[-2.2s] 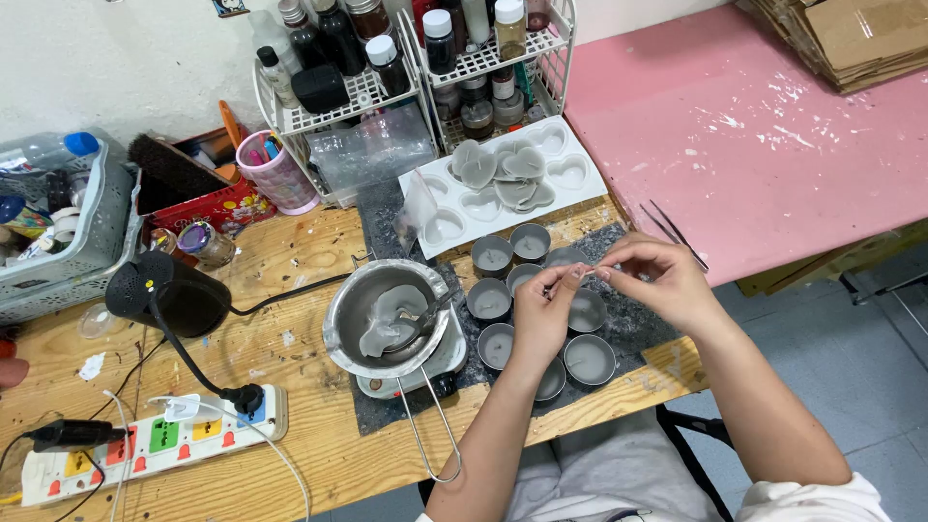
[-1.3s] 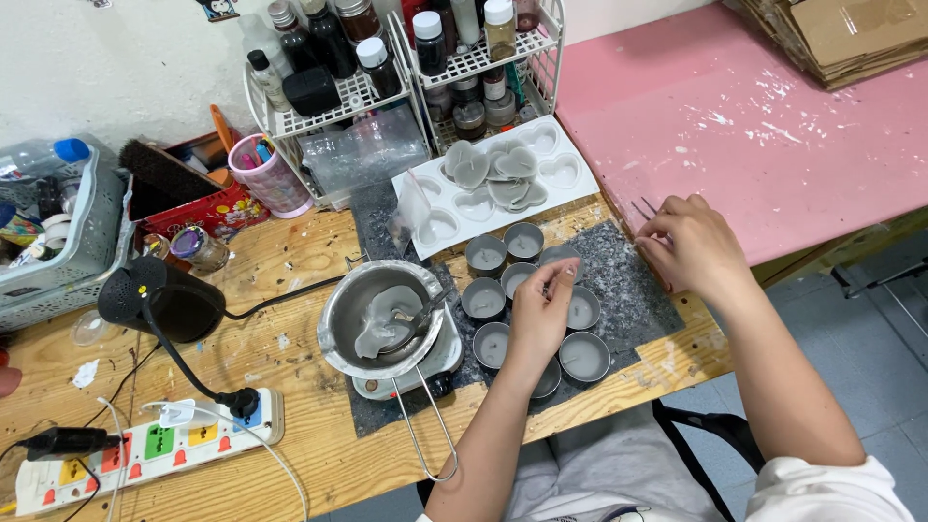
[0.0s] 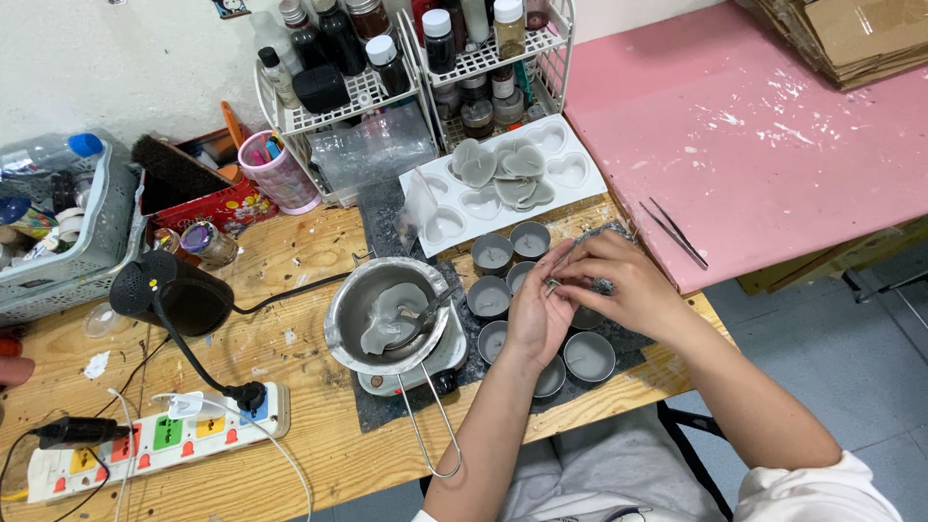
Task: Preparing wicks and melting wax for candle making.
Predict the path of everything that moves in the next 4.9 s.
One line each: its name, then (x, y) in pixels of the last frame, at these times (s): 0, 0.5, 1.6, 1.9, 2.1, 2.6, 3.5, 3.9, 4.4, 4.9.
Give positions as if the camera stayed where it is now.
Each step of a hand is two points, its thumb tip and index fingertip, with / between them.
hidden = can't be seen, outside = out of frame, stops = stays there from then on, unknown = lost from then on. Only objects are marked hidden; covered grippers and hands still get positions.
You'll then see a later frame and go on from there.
short wick with metal tab: (552, 284) (554, 275) (577, 268) (583, 269) (590, 273) (598, 273) (645, 241) (641, 246) hidden hidden
short wick with metal tab: hidden hidden hidden hidden hidden hidden hidden hidden (559, 290) (581, 274)
left hand: (543, 261)/(568, 242) (541, 258)/(569, 245) (574, 269)/(573, 260) (581, 272)/(584, 265) (590, 279)/(587, 265) (598, 285)/(588, 269) (587, 279)/(585, 267) (563, 267)/(583, 261) (541, 259)/(567, 248) (532, 260)/(551, 257)
right hand: (566, 298)/(561, 275) (567, 274)/(560, 254) (589, 273)/(584, 260) (602, 270)/(604, 258) (609, 271)/(610, 256) (619, 272)/(628, 258) (649, 242)/(662, 238) (651, 241)/(652, 234) (574, 307)/(579, 291) (592, 284)/(593, 270)

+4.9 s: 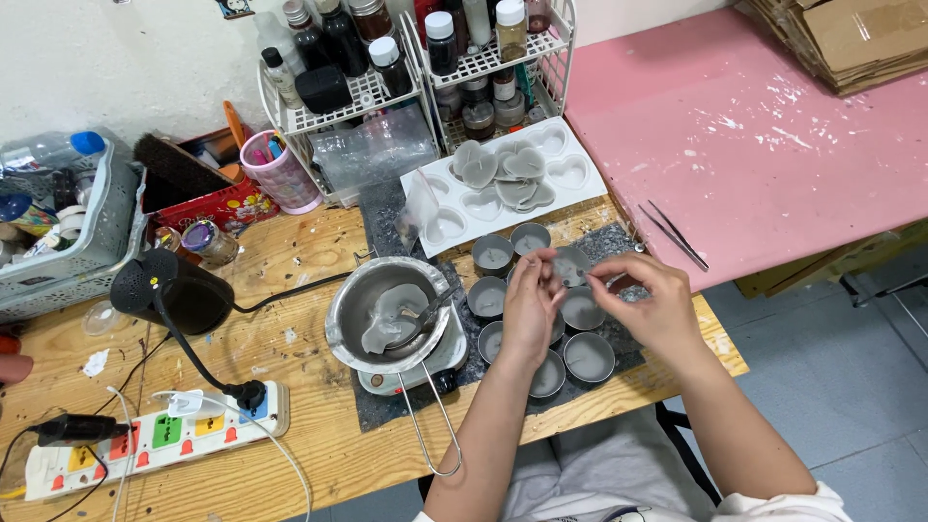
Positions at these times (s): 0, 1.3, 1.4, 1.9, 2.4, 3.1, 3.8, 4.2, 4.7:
short wick with metal tab: (583, 274) (649, 249) (649, 249) (654, 254) hidden hidden hidden hidden hidden
short wick with metal tab: hidden hidden hidden (561, 266) (554, 258) (575, 243) (582, 243) (579, 249) hidden
left hand: (534, 259)/(552, 257) (566, 265)/(580, 258) (566, 267)/(579, 257) (555, 254)/(572, 238) (546, 249)/(559, 232) (570, 251)/(569, 233) (577, 254)/(581, 236) (569, 253)/(568, 240) (570, 271)/(563, 266)
right hand: (594, 284)/(595, 270) (657, 256)/(668, 245) (657, 256)/(668, 244) (666, 250)/(685, 237) (563, 272)/(556, 267) (592, 249)/(583, 243) (587, 254)/(585, 247) (594, 247)/(590, 243) (607, 227)/(599, 234)

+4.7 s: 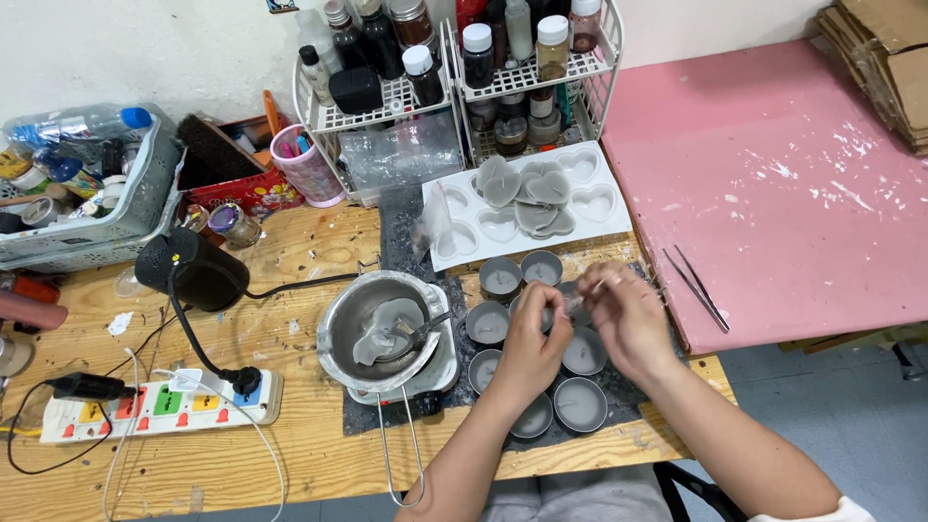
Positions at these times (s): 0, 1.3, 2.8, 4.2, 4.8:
short wick with metal tab: hidden (563, 296) (659, 301) hidden hidden
left hand: (563, 313)/(557, 307) (554, 304)/(556, 292) (564, 306)/(564, 286) (610, 337)/(617, 307) (611, 340)/(617, 327)
right hand: (610, 273)/(601, 279) (581, 309)/(571, 294) (670, 324)/(674, 308) (621, 336)/(627, 323) (635, 341)/(633, 319)

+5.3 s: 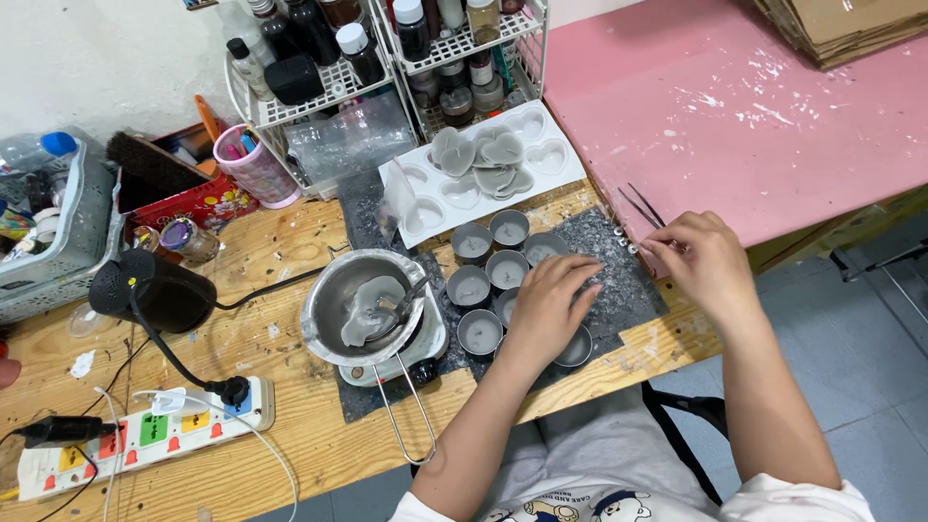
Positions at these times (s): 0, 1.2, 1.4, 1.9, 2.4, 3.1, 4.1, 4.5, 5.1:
gray wax piece: (502, 149) (502, 149) (502, 149) (502, 149) (502, 149) (475, 155) (490, 234) (494, 238) (483, 239)
left hand: (598, 291)/(599, 267) (637, 292)/(630, 258) (643, 303)/(631, 262) (622, 289)/(615, 254) (513, 267)/(499, 242) (497, 263)/(480, 240) (479, 228)/(481, 230) (490, 228)/(489, 236) (478, 228)/(483, 238)
right hand: (649, 247)/(651, 239) (647, 244)/(651, 236) (646, 232)/(652, 225) (608, 211)/(611, 201) (510, 188)/(508, 163) (470, 177)/(485, 127) (505, 211)/(499, 208) (506, 214)/(501, 211) (496, 243)/(488, 223)

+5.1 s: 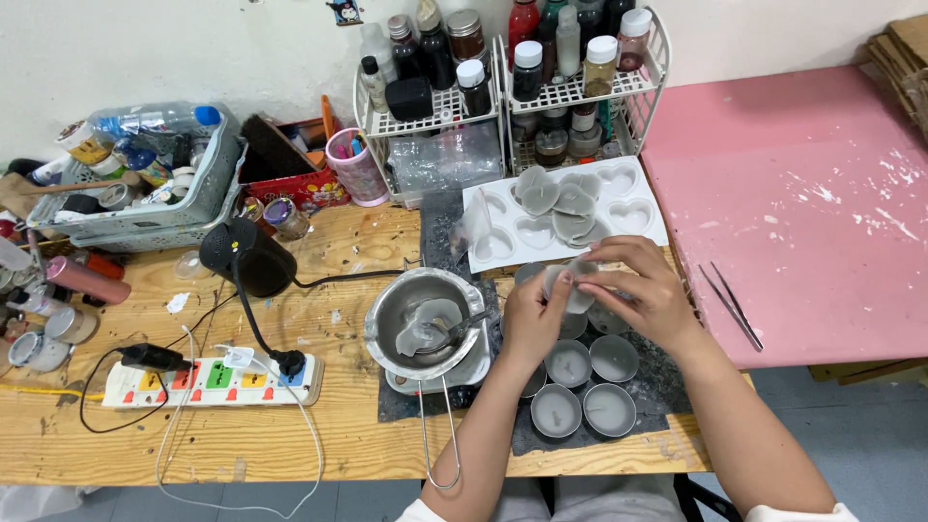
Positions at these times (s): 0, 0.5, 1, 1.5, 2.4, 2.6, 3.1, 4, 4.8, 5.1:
gray wax piece: (571, 287) (574, 299) (587, 306) (589, 299) (588, 303) (591, 302) (603, 290) (595, 313) stops
left hand: (567, 275)/(569, 285) (576, 284)/(576, 283) (584, 295)/(577, 291) (585, 304)/(580, 291) (588, 316)/(576, 305) (584, 318)/(581, 306) (596, 315)/(592, 303) (591, 291)/(587, 296) (586, 289)/(583, 289) (589, 288)/(581, 276)
right hand: (584, 294)/(582, 274) (582, 280)/(588, 299) (587, 276)/(576, 293) (589, 267)/(576, 275) (581, 267)/(580, 296) (588, 261)/(585, 291) (612, 241)/(604, 273) (622, 245)/(602, 296) (620, 252)/(593, 296) (628, 249)/(599, 293)

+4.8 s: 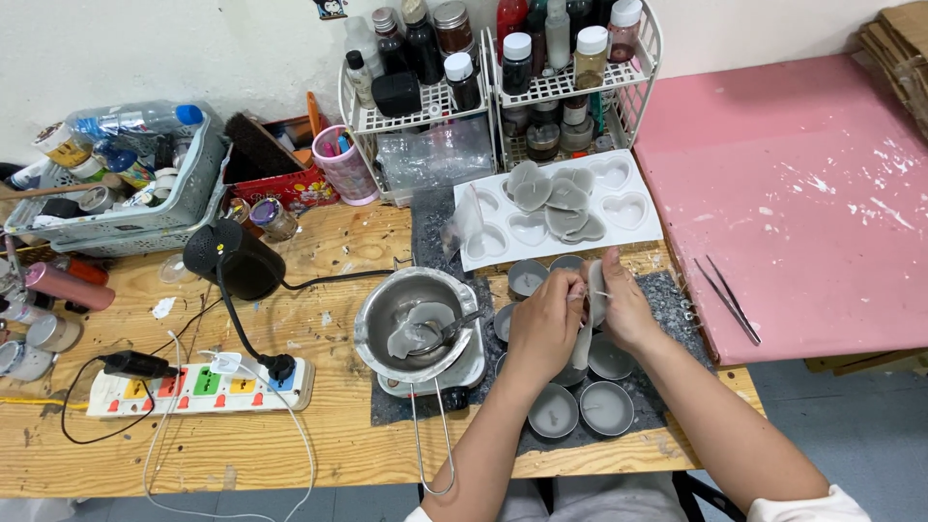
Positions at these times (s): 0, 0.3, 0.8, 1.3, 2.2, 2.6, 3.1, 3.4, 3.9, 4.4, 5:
gray wax piece: (590, 312) (594, 312) (592, 307) (595, 310) (605, 304) (600, 308) (600, 309) (601, 307) (672, 196) (630, 214) (612, 223)
short wick with metal tab: (599, 294) (600, 290) (601, 282) (601, 288) (597, 288) (588, 297) (586, 291) (585, 288) (582, 273) (579, 257) (588, 284)
left hand: (581, 287)/(578, 287) (584, 286)/(576, 275) (593, 293)/(591, 277) (593, 296)/(588, 283) (594, 293)/(588, 290) (586, 292)/(591, 301) (573, 291)/(579, 306) (573, 291)/(580, 303) (553, 261)/(570, 255) (574, 269)/(571, 254) (588, 294)/(580, 276)
right hand: (615, 250)/(588, 294) (623, 246)/(594, 291) (622, 242)/(592, 277) (626, 246)/(600, 292) (632, 240)/(605, 290) (617, 243)/(591, 292) (605, 246)/(582, 285) (611, 245)/(583, 286) (720, 184)/(690, 217) (628, 225)/(638, 219) (596, 271)/(584, 293)

